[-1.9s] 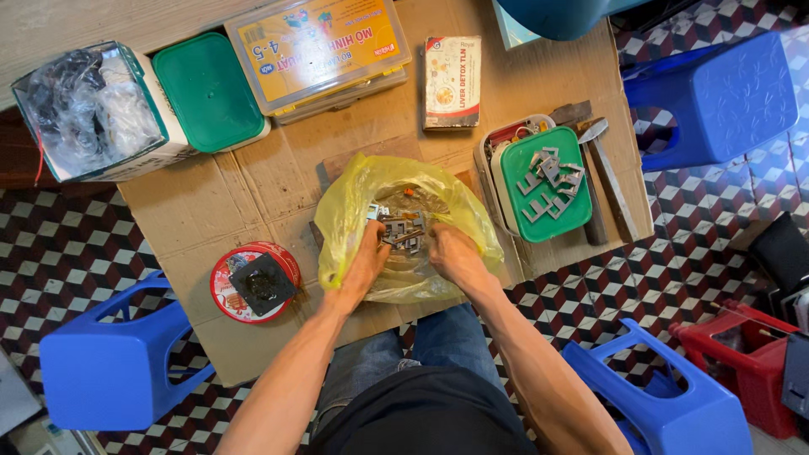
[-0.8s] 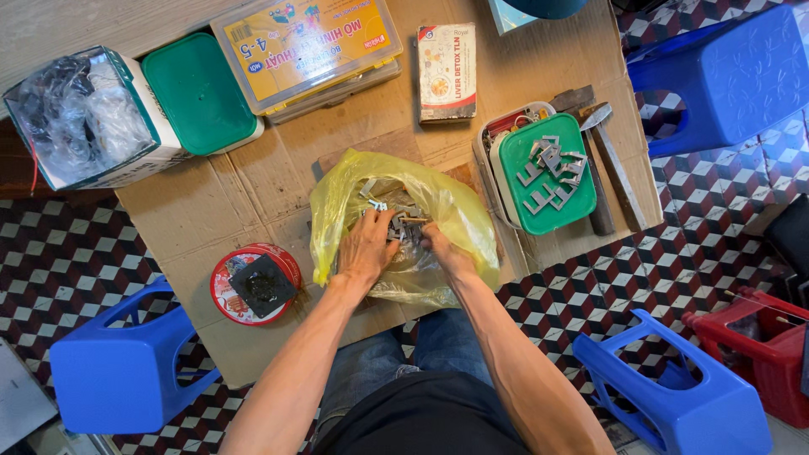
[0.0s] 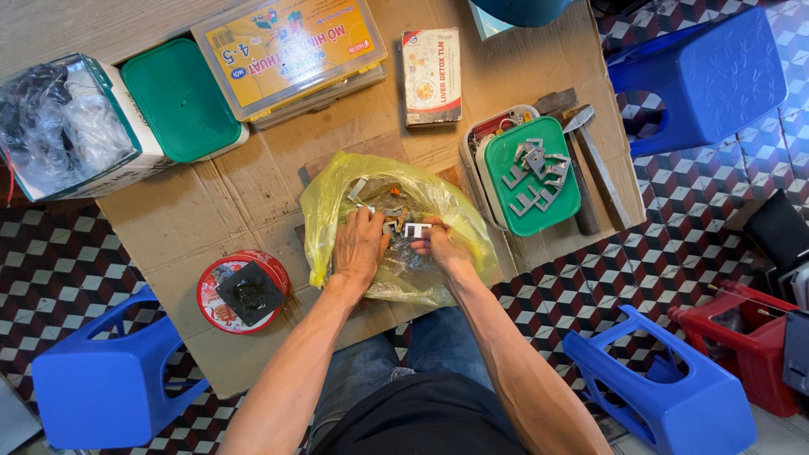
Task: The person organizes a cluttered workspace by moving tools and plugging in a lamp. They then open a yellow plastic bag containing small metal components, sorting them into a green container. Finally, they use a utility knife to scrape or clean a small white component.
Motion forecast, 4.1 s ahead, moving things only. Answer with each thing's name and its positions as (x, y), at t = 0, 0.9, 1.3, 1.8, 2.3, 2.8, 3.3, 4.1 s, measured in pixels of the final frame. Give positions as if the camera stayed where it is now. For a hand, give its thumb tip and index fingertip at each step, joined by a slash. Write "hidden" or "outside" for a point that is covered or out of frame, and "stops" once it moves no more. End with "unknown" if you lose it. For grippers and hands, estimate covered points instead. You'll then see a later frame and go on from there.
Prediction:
yellow plastic bag: (392, 227) (392, 227) (392, 227) (392, 227) (392, 227) (404, 218) (395, 206) (397, 206)
E-shaped metal core piece: (417, 231) (414, 227) (397, 241) (421, 255) (440, 264) (438, 254) stops
left hand: (386, 239)/(381, 221) (387, 242)/(381, 232) (383, 246)/(383, 238) (391, 224)/(387, 221) (403, 220)/(396, 218) (397, 235)/(398, 225) (385, 242)/(381, 219) (389, 233)/(400, 221)
right hand: (429, 229)/(424, 222) (422, 226)/(416, 216) (406, 230)/(394, 229) (432, 244)/(428, 242) (452, 255)/(446, 250) (458, 247)/(449, 240) (449, 248)/(441, 245) (449, 244)/(442, 240)

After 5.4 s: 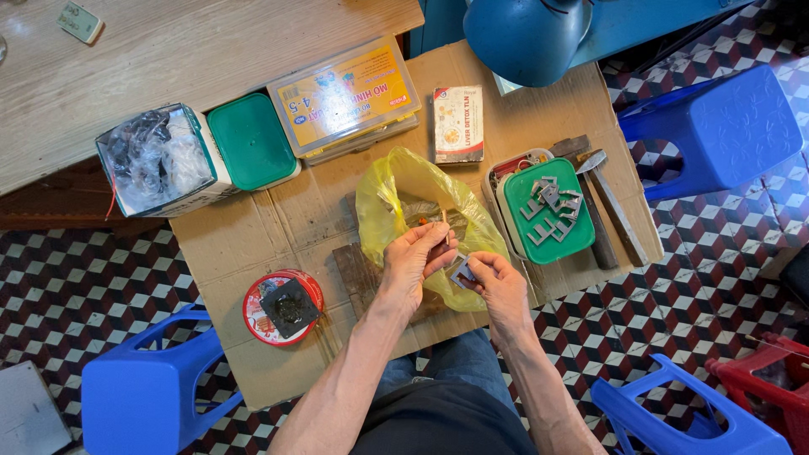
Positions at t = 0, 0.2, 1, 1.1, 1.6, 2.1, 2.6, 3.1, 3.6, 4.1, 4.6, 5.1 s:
yellow plastic bag: (423, 217) (424, 218) (439, 213) (438, 215) (427, 220) (393, 232) (243, 223) (266, 190) stops
E-shaped metal core piece: (461, 269) (462, 270) (513, 264) (517, 250) (451, 239) (401, 236) (435, 230) (469, 231) (513, 218) (538, 192) (553, 175) (566, 172)
E-shaped metal core piece: hidden hidden hidden hidden hidden hidden hidden hidden (498, 232) (438, 267) (451, 264) (505, 195)
left hand: (441, 227)/(443, 226) (441, 227)/(442, 226) (412, 252)/(387, 228) (415, 234)/(362, 206) (433, 251)/(426, 228) (349, 258)/(359, 246) (192, 260)/(195, 245) (329, 263)/(301, 233) (489, 245)/(488, 236) (434, 270)/(431, 271) (448, 263)/(444, 264) (502, 207)/(496, 202)
right hand: (474, 261)/(468, 256) (474, 261)/(468, 256) (534, 260)/(524, 251) (536, 248)/(530, 240) (461, 231)/(453, 220) (414, 229)/(411, 225) (458, 222)/(453, 216) (494, 227)/(485, 221) (534, 224)/(527, 216) (554, 191)/(538, 185) (565, 170)/(557, 165) (584, 171)/(574, 162)

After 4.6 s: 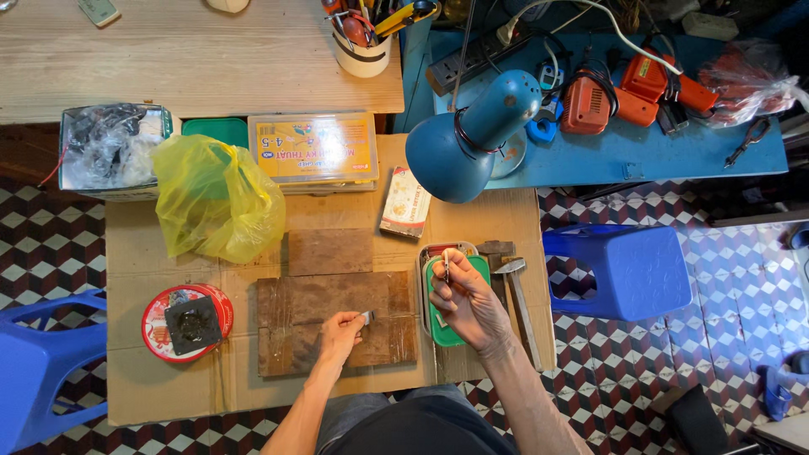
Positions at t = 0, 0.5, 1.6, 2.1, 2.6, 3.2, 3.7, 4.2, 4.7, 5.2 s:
E-shaped metal core piece: (446, 265) (473, 264) (438, 253) (433, 227) (439, 221) (442, 223) (435, 222) (446, 273) (457, 304) (397, 309)
E-shaped metal core piece: (367, 318) (417, 270) (420, 238) hidden hidden hidden hidden hidden hidden hidden
left hand: (363, 317)/(362, 317) (412, 280)/(408, 273) (403, 248)/(409, 242) (420, 238)/(424, 220) (439, 237)/(437, 214) (440, 241)/(438, 216) (430, 234)/(431, 220) (432, 260)/(434, 247) (444, 295)/(453, 285) (387, 299)/(399, 292)
right hand: (456, 264)/(451, 258) (486, 268)/(482, 258) (451, 249)/(440, 247) (437, 241)/(441, 233) (448, 242)/(448, 230) (451, 242)/(447, 231) (449, 252)/(443, 237) (517, 297)/(489, 302) (565, 375)/(533, 357) (474, 368)/(453, 345)

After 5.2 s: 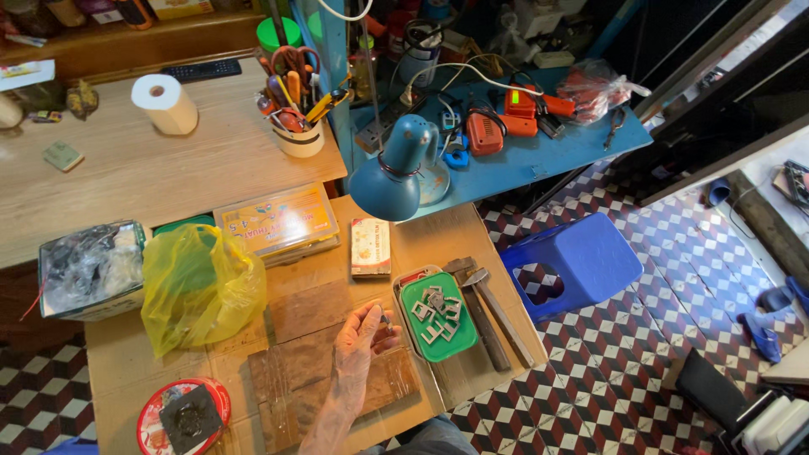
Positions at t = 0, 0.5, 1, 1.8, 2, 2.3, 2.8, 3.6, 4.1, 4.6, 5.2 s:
green lid with metal pieces: (439, 316) (439, 316) (439, 316) (439, 316) (439, 316) (439, 316) (439, 316) (439, 316) (434, 307) (383, 309) (304, 296)
E-shaped metal core piece: (383, 320) (319, 323) (283, 295) (269, 282) (262, 281) (288, 296) (353, 330) (391, 349) hidden hidden (305, 243)
left hand: (372, 311)/(381, 307) (301, 313)/(317, 307) (287, 302)/(294, 296) (276, 291)/(286, 290) (271, 291)/(278, 290) (300, 301)/(295, 302) (363, 325)/(354, 323) (387, 322)/(388, 335) (400, 272)/(402, 273) (329, 292)/(332, 287) (271, 331)/(270, 327)
right hand: (444, 321)/(426, 313) (322, 267)/(306, 259) (210, 117)/(211, 112) (236, 36)/(254, 56) (268, 113)/(275, 127) (285, 250)/(290, 257) (367, 337)/(370, 337) (475, 343)/(469, 339) (465, 317)/(462, 314) (413, 300)/(410, 295) (346, 276)/(345, 262)

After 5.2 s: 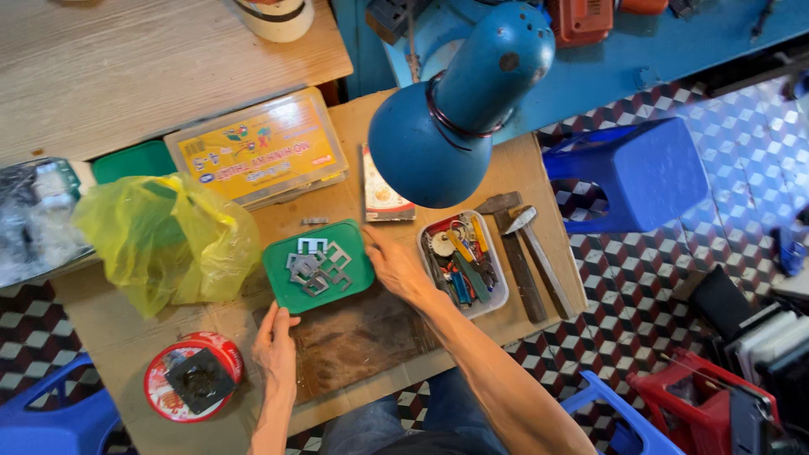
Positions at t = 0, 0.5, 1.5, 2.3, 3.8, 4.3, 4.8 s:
E-shaped metal core piece: (315, 220) (315, 220) (304, 259) (377, 342) (381, 310) stops
bunch of yellow and dark utility knives: (469, 262) (469, 262) (483, 262) (494, 267) (498, 259) (533, 258) (513, 261)
left hand: (283, 313)/(280, 301) (301, 231)/(287, 227) (314, 257)/(306, 255) (392, 337)/(377, 322) (468, 312)/(458, 300) (484, 282)/(470, 287) (493, 282)/(479, 278)
right hand: (372, 249)/(369, 227) (462, 297)/(473, 283) (477, 290)/(489, 274) (460, 298)/(470, 295) (487, 275)/(499, 271) (532, 264)/(544, 276) (506, 271)/(518, 269)

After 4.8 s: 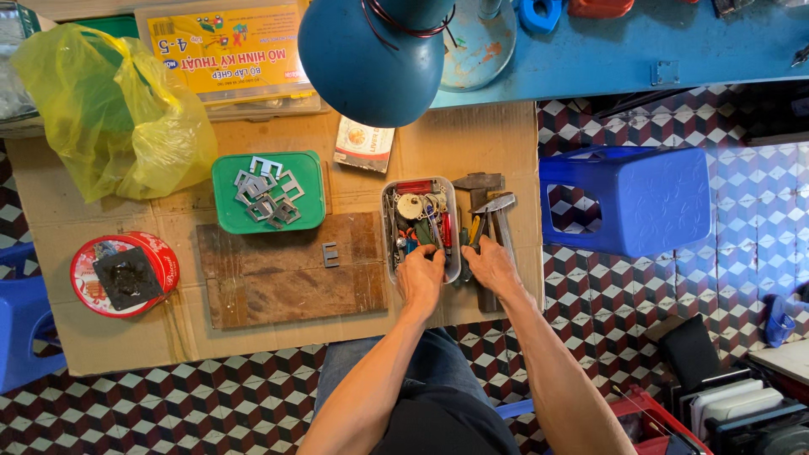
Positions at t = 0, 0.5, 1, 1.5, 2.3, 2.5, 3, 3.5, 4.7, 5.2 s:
green-handled knife: (426, 233) (426, 233) (423, 234) (419, 231) (468, 279) (461, 284) (342, 279) (365, 258) (369, 278) (369, 278)
round white disc component: (410, 205) (410, 205) (410, 205) (412, 200) (409, 204) (401, 207) (401, 207) (401, 207) (410, 188) hidden
small flat white component: hidden hidden hidden (437, 200) (437, 200) (437, 200) (437, 200) (439, 191) (457, 159) hidden
left hand: (443, 250)/(433, 245) (396, 273)/(392, 257) (393, 275)/(381, 253) (404, 222)/(409, 192) (406, 222)/(410, 193) (396, 251)/(394, 239) (351, 283)/(351, 275) (373, 259)/(362, 232) (418, 199)/(403, 173) (423, 125)/(419, 90)
right hand: (463, 246)/(477, 248) (428, 253)/(436, 260) (418, 248)/(433, 242) (416, 248)/(425, 256) (470, 286)/(458, 277) (465, 289)/(452, 278) (414, 255)/(425, 243) (431, 220)/(436, 207) (468, 173)/(472, 174) (447, 128)/(455, 120)

